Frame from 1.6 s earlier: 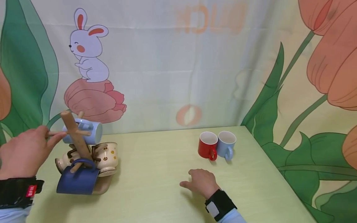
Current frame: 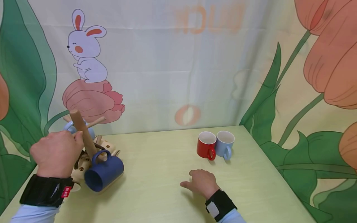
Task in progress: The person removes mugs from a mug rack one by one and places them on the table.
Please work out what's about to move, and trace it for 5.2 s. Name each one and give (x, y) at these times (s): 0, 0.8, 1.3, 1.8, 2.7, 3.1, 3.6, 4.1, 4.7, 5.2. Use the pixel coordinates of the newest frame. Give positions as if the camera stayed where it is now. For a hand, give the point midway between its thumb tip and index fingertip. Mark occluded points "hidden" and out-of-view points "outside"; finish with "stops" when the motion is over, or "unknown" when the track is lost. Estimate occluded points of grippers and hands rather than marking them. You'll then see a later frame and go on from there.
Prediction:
left hand: (82, 139) (77, 135) (62, 132) (63, 128) (70, 121) (76, 119) (74, 116) (79, 140) (91, 135) (72, 120)

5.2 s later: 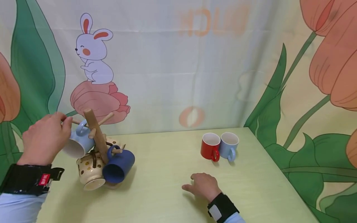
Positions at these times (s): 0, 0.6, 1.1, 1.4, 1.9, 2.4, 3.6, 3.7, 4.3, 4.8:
wooden mug rack: (101, 146) (101, 145) (101, 146) (101, 145) (100, 144) (99, 144) (99, 141) (99, 141) (99, 138) (99, 138)
light blue mug: (79, 142) (79, 142) (79, 142) (79, 142) (79, 142) (79, 142) (79, 142) (79, 142) (79, 142) (85, 147)
left hand: (79, 120) (88, 120) (87, 122) (86, 122) (81, 124) (80, 126) (83, 129) (83, 129) (73, 135) (85, 148)

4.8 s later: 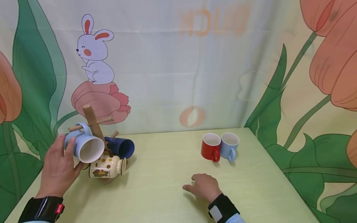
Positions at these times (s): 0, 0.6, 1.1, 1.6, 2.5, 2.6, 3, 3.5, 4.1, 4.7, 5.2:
light blue mug: (86, 146) (89, 145) (85, 146) (71, 148) (102, 149) (108, 149) (131, 154) (152, 166) (164, 179) (167, 192) (165, 199)
left hand: (86, 148) (90, 148) (86, 148) (76, 146) (109, 147) (115, 147) (135, 150) (153, 158) (162, 170) (165, 181) (162, 186)
right hand: (184, 176) (184, 176) (184, 177) (183, 176) (179, 167) (178, 165) (177, 161) (176, 157) (172, 163) (173, 178) (175, 186)

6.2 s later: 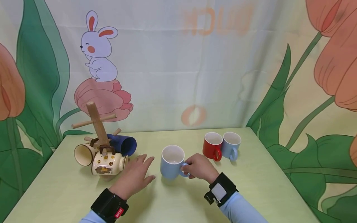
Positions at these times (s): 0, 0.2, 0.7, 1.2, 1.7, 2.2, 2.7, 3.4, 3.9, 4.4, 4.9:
light blue mug: (172, 162) (176, 157) (189, 147) (194, 146) stops
left hand: (153, 161) (150, 163) (152, 164) (154, 172) (153, 179) (154, 180) (153, 180) (150, 179) (145, 180) (137, 177) (126, 175)
right hand: (178, 164) (179, 159) (187, 151) (190, 149) (189, 150) (187, 149) (187, 150) (188, 154) (186, 157) (182, 160) (181, 160)

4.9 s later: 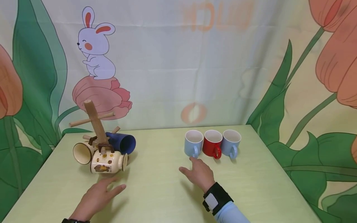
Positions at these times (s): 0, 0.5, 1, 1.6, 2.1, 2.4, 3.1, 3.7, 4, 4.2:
cream patterned footed mug: (107, 162) (107, 162) (107, 162) (107, 162) (106, 163) (104, 166) (101, 168) (108, 164) (122, 157) (132, 156)
left hand: (125, 174) (110, 166) (110, 162) (109, 156) (107, 154) (104, 156) (102, 158) (107, 152) (121, 148) (132, 148)

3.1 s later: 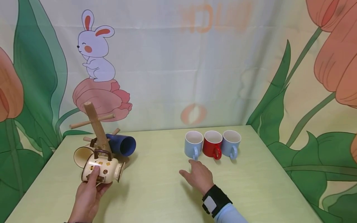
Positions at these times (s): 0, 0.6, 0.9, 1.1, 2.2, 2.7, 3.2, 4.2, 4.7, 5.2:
cream patterned footed mug: (102, 170) (109, 165) (122, 159) (132, 157) (165, 170) (165, 171) (169, 172) (199, 164) (219, 165) (233, 164)
left hand: (102, 159) (108, 154) (121, 150) (132, 149) (161, 161) (162, 162) (160, 164) (149, 170) stops
right hand: (180, 161) (181, 161) (181, 160) (180, 160) (168, 171) (170, 172) (173, 171) (198, 164) (216, 165) (229, 165)

